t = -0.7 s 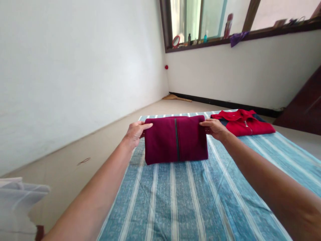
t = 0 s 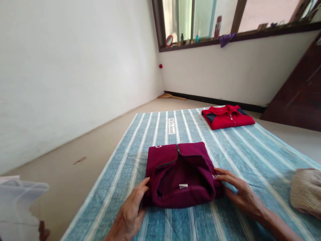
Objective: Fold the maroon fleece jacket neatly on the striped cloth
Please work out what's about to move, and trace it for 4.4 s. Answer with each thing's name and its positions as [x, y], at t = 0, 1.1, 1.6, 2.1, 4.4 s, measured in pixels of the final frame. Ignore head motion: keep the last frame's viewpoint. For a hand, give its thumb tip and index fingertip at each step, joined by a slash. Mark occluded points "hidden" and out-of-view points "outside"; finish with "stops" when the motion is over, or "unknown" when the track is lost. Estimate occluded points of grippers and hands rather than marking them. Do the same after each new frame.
maroon fleece jacket: [181, 174] [185, 176] [198, 204] [192, 200] [191, 200]
left hand: [142, 205]/[151, 188] [156, 182]/[157, 175] unknown
right hand: [221, 187]/[214, 181] [213, 169]/[210, 166] [210, 158]/[207, 151] [236, 188]/[232, 184] [187, 144]/[186, 142]

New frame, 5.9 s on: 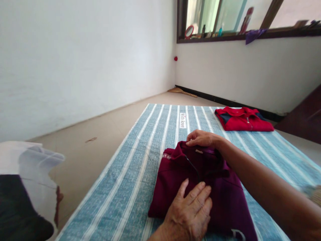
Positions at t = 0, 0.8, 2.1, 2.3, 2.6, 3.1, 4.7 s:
left hand: [211, 216]/[212, 203] [208, 216]/[214, 204] [168, 166]/[171, 160] [169, 162]/[174, 159] [168, 158]/[170, 162] [182, 161]/[189, 162] [188, 174]/[194, 174]
right hand: [186, 147]/[189, 148] [184, 152]/[189, 153] [189, 178]/[180, 169] [183, 183]/[180, 172] [181, 181]/[180, 171] [184, 181]/[181, 172] [192, 187]/[185, 177]

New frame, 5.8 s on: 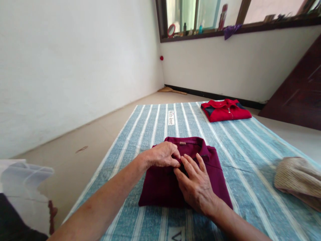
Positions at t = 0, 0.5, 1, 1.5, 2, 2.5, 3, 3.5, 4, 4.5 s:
left hand: [177, 166]/[176, 167] [177, 166]/[176, 166] [181, 166]/[180, 165] [193, 167]/[190, 164] [188, 162]/[188, 166] [189, 163]/[193, 162] [189, 168]/[193, 168] [189, 165]/[191, 153] [188, 168]/[192, 153] [183, 160]/[191, 155]
right hand: [181, 177]/[174, 170] [206, 161]/[202, 162] [202, 166]/[202, 173] [202, 166]/[202, 174] [203, 164]/[202, 167] [200, 169]/[193, 159] [197, 170]/[196, 157] [196, 168]/[196, 158] [196, 168]/[192, 169] [194, 169]/[192, 167]

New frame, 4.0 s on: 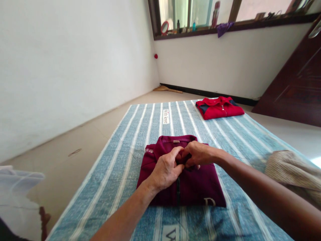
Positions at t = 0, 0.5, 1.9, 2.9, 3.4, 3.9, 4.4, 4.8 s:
left hand: [181, 167]/[185, 152] [176, 159]/[184, 154] [182, 162]/[181, 160] [181, 163]/[185, 163] [180, 162]/[185, 160] [180, 162]/[184, 159] [180, 163]/[184, 159] [175, 163]/[174, 151]
right hand: [189, 167]/[186, 168] [188, 167]/[186, 166] [188, 166]/[185, 165] [189, 166]/[185, 166] [188, 166]/[186, 167] [186, 164]/[187, 167] [186, 164]/[185, 164] [190, 168]/[185, 161]

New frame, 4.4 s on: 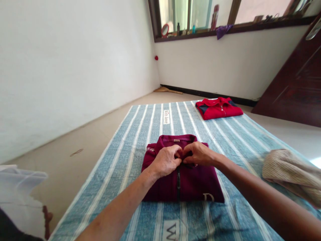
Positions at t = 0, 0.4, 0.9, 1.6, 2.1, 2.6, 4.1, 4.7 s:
maroon fleece jacket: [180, 170] [178, 170] [177, 170] [177, 171] [181, 171] [181, 170] [180, 178] [181, 177]
left hand: [179, 160]/[183, 157] [175, 161]/[174, 149] [159, 168]/[160, 164] [156, 181]/[157, 171] [147, 157]/[148, 153] [155, 154]/[154, 149] [153, 158]/[151, 157] [155, 156]/[151, 159]
right hand: [186, 162]/[185, 162] [190, 165]/[185, 159] [190, 176]/[186, 166] [197, 179]/[195, 167] [209, 152]/[211, 150] [205, 148]/[204, 149] [151, 155]/[154, 148] [151, 150]/[152, 147]

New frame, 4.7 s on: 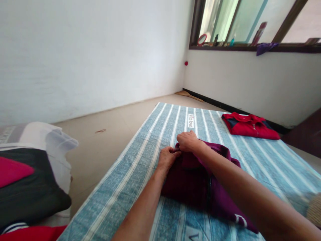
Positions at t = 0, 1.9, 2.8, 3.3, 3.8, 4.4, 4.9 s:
maroon fleece jacket: [207, 182] [198, 173] [205, 171] [205, 172] [203, 173] [201, 175] [204, 176]
left hand: [181, 153]/[177, 154] [183, 143]/[179, 147] [226, 152]/[224, 153] [227, 152]/[225, 149] [222, 151]/[220, 145] [179, 143]/[171, 145] [183, 148]/[177, 154]
right hand: [178, 146]/[179, 144] [230, 158]/[223, 155] [231, 154]/[225, 154] [231, 153]/[226, 155] [231, 156]/[227, 154] [236, 161]/[232, 166] [230, 167]/[231, 173]

